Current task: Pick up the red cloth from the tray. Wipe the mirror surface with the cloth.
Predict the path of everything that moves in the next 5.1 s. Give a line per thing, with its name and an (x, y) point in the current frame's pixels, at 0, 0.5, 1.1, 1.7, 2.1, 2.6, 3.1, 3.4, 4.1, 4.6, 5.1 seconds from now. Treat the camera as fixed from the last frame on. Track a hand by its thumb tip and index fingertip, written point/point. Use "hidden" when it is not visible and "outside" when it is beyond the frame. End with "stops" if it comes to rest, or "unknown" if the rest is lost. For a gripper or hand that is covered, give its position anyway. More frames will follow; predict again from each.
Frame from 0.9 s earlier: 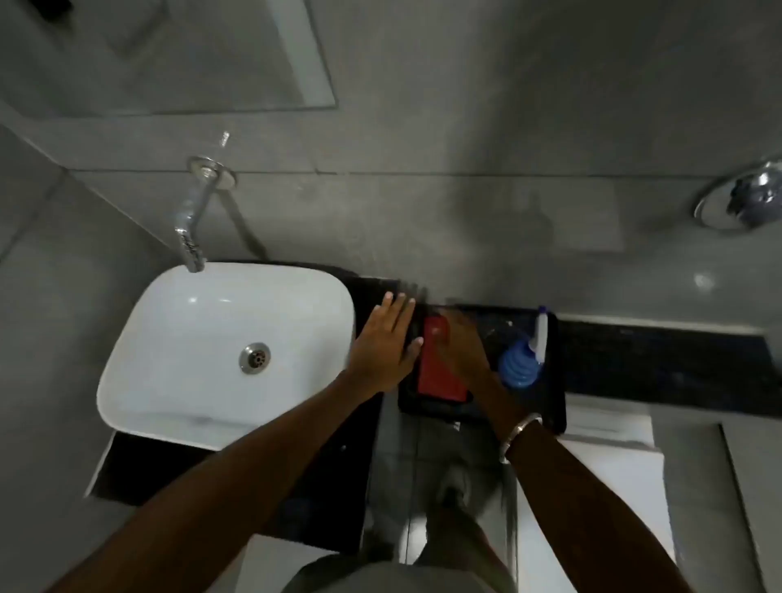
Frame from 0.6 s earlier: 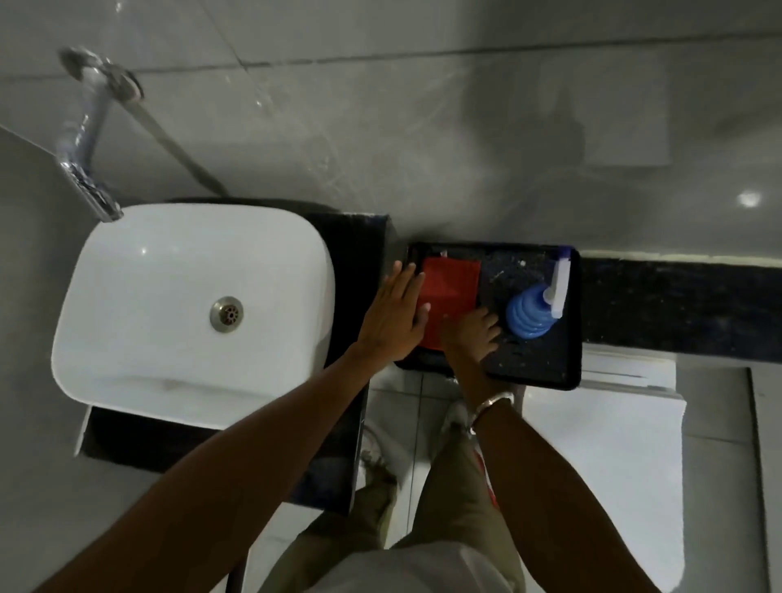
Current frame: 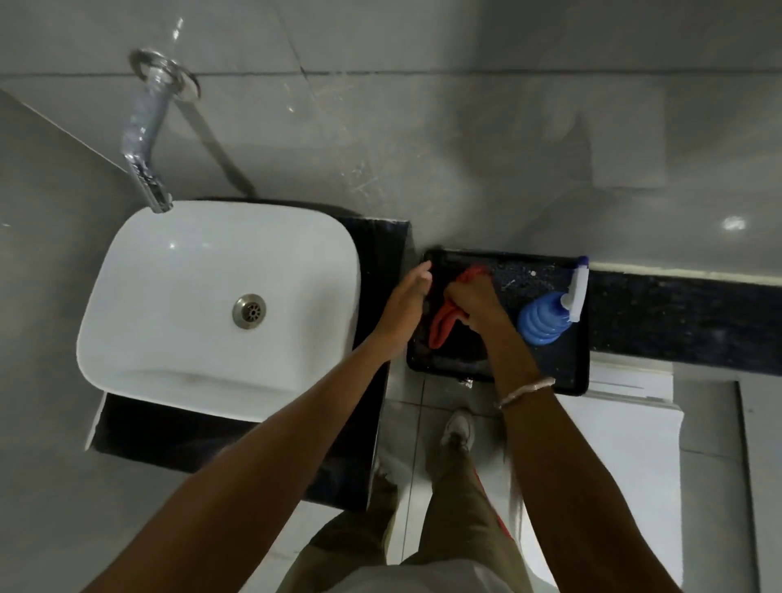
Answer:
red cloth: (450, 311) (202, 223) hidden hidden hidden hidden outside outside hidden hidden hidden
right hand: (446, 297)/(444, 292) (97, 147)/(89, 16) unknown

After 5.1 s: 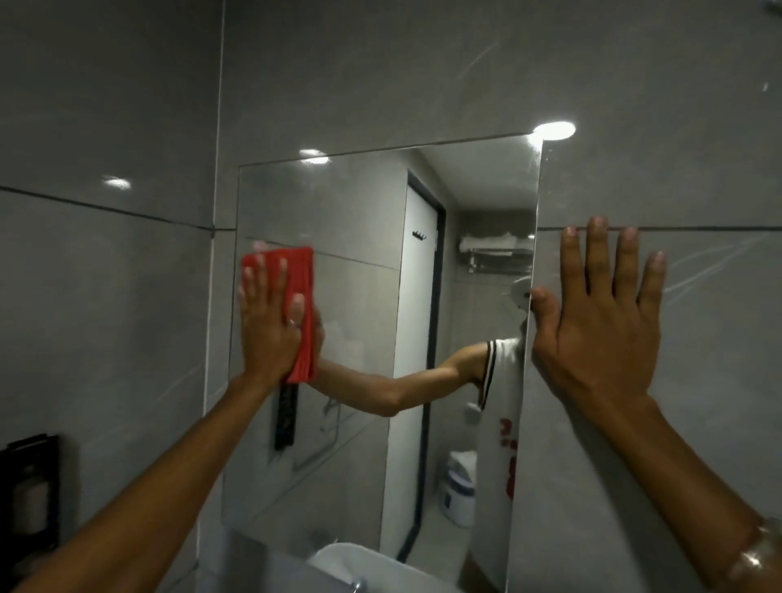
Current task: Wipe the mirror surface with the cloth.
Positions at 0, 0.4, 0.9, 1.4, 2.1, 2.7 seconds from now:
red cloth: (283, 311) (278, 458) (328, 516) (340, 441) (481, 202) outside
left hand: (295, 294)/(273, 261) (294, 444)/(279, 403) (342, 495)/(309, 458) (358, 426)/(336, 382) (515, 184)/(484, 135) outside
right hand: (541, 286)/(587, 225) (534, 447)/(570, 390) (531, 446)/(568, 392) (531, 447)/(566, 389) (568, 453)/(574, 394) (617, 534)/(608, 464)

